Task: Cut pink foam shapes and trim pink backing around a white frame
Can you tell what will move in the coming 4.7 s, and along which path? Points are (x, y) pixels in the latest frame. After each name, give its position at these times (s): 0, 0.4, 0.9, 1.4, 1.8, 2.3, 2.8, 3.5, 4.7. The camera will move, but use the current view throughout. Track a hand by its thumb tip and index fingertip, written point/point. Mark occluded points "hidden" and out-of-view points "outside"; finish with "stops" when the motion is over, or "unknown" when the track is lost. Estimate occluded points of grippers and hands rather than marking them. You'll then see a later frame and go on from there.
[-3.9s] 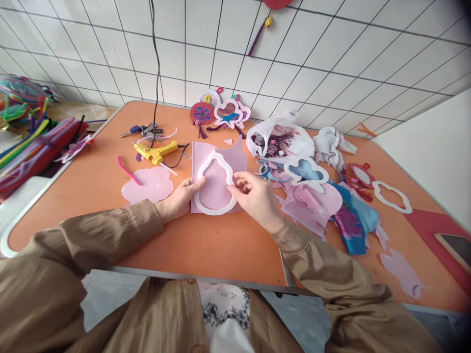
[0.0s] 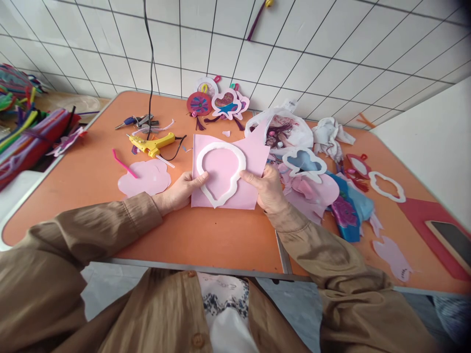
pink foam sheet: (227, 172) (227, 171) (227, 172) (222, 169) (225, 159) (226, 157) (230, 159) (230, 159) (226, 167)
white gourd-shaped frame: (220, 173) (221, 172) (222, 173) (216, 169) (219, 159) (221, 158) (221, 161) (224, 161) (219, 169)
left hand: (211, 173)/(217, 183) (211, 174)/(212, 184) (208, 171)/(210, 182) (208, 160)/(213, 167) (211, 154)/(216, 154) (217, 155)/(218, 155) (209, 158)/(211, 158) (208, 157)/(211, 162) (216, 164)/(216, 164)
right hand: (236, 172)/(240, 166) (238, 171)/(240, 167) (238, 170)/(240, 167) (230, 163)/(236, 162) (236, 153)/(239, 146) (237, 151)/(242, 145) (238, 158)/(244, 160) (241, 157)/(249, 162) (233, 162)/(238, 157)

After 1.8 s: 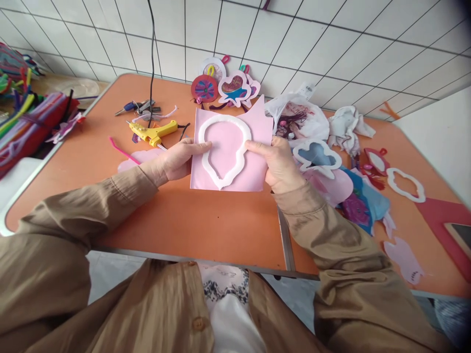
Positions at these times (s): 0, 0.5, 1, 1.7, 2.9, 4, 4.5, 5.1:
pink foam sheet: (230, 150) (231, 148) (235, 150) (236, 150) (230, 159) (200, 97) (209, 111) (221, 127)
white gourd-shaped frame: (224, 150) (226, 149) (225, 152) (229, 152) (223, 160) (190, 99) (200, 113) (212, 130)
left hand: (215, 144)/(220, 144) (221, 145)/(223, 145) (213, 148)/(215, 148) (212, 148)/(215, 153) (220, 155)/(220, 156) (188, 108)/(191, 100) unknown
right hand: (242, 143)/(246, 136) (244, 142)/(249, 135) (244, 149)/(251, 151) (248, 148)/(257, 154) (238, 153)/(244, 148) (253, 136)/(251, 139) (240, 158)/(236, 153) (277, 121)/(243, 136)

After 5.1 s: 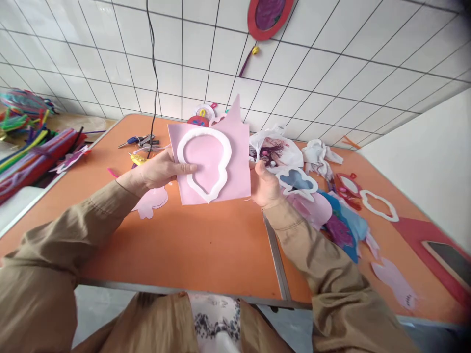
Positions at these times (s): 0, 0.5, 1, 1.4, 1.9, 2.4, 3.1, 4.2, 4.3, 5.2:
pink foam sheet: (212, 161) (220, 181) (211, 165) (207, 150) (205, 142) (202, 136) (199, 127) (198, 129) (198, 129) (181, 105)
white gourd-shaped frame: (205, 163) (213, 182) (205, 166) (198, 152) (194, 143) (193, 139) (191, 133) (192, 135) (192, 135) (171, 111)
black-handled scissors: (227, 181) (227, 181) (227, 181) (227, 181) (224, 183) (214, 170) hidden hidden hidden hidden
left hand: (203, 169)/(205, 161) (212, 185)/(214, 175) (201, 169)/(204, 161) (195, 154)/(197, 149) (192, 147)/(192, 142) unknown
right hand: (255, 157)/(231, 166) (225, 180)/(229, 173) (247, 156)/(234, 170) (229, 183)/(228, 180) (232, 187)/(223, 181) (225, 179)/(219, 171) (223, 196)/(214, 185) (222, 192)/(219, 190) (222, 192)/(219, 190) (215, 204)/(212, 194)

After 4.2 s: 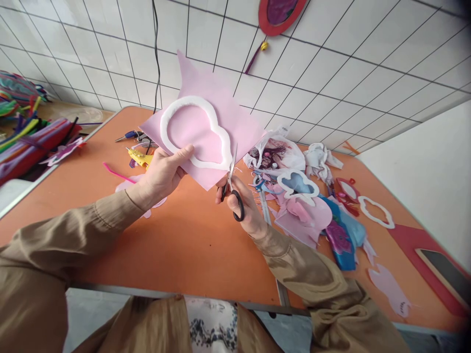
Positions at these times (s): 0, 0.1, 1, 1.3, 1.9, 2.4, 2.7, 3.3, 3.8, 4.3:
pink foam sheet: (203, 126) (203, 126) (186, 99) (186, 99) (188, 102) (188, 103) (174, 94) (224, 193) (224, 193) (222, 187)
white gourd-shaped frame: (196, 132) (196, 132) (174, 105) (175, 105) (178, 109) (179, 110) (167, 105) (215, 191) (216, 192) (216, 186)
black-handled scissors: (231, 184) (231, 184) (225, 192) (224, 193) (224, 193) (225, 193) (217, 196) hidden hidden hidden
left hand: (199, 144)/(195, 142) (199, 145)/(196, 142) (171, 119)/(172, 115) (172, 121)/(172, 113) (180, 124)/(179, 117) (180, 126)/(179, 117) (171, 117)/(170, 112) (206, 194)/(219, 182) (209, 195)/(220, 184) (212, 189)/(218, 180)
right hand: (226, 195)/(221, 192) (226, 195)/(221, 192) (217, 207)/(213, 195) (213, 208)/(212, 196) (210, 207)/(211, 196) (214, 206)/(213, 195) (219, 205)/(214, 191) unknown

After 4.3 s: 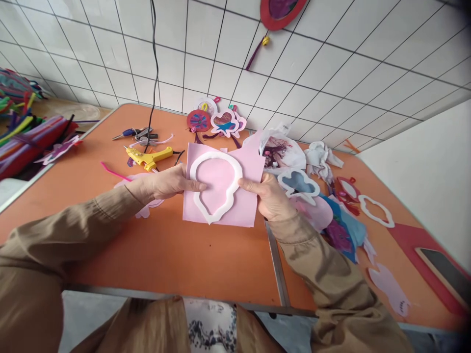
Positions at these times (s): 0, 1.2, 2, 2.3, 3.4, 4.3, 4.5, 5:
left hand: (212, 189)/(219, 179) (212, 188)/(217, 175) (213, 193)/(220, 177) (211, 194)/(219, 175) (199, 159)/(192, 182) (213, 177)/(210, 180) (213, 175)/(212, 179) (211, 173)/(211, 178)
right hand: (235, 180)/(237, 171) (235, 183)/(249, 194) (238, 180)/(247, 187) (237, 180)/(249, 189) (237, 181)/(251, 192) (235, 178)/(241, 174) stops

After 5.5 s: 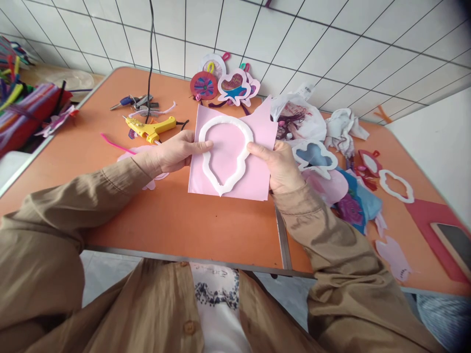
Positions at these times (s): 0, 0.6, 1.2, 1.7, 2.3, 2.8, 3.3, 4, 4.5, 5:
pink foam sheet: (233, 154) (233, 154) (231, 152) (242, 146) (234, 161) (231, 160) (237, 141) (229, 146) (228, 146) (217, 135)
white gourd-shaped frame: (225, 154) (225, 154) (224, 152) (226, 147) hidden hidden (229, 143) (223, 148) (224, 149) (235, 133)
left hand: (220, 143)/(217, 147) (219, 141)/(217, 148) (218, 143)/(212, 153) (214, 151)/(210, 159) (206, 159)/(232, 143) (205, 159)/(217, 150) (212, 150)/(209, 148) (214, 147)/(209, 158) (217, 152)/(206, 163) (199, 126)/(209, 137)
right hand: (244, 145)/(248, 138) (244, 144)/(248, 137) (243, 144)/(246, 145) (247, 154)/(251, 153) (267, 162)/(253, 161) (260, 164)/(250, 163) (254, 145)/(255, 153) (280, 126)/(282, 112) (250, 142)/(249, 139) (258, 132)/(258, 134)

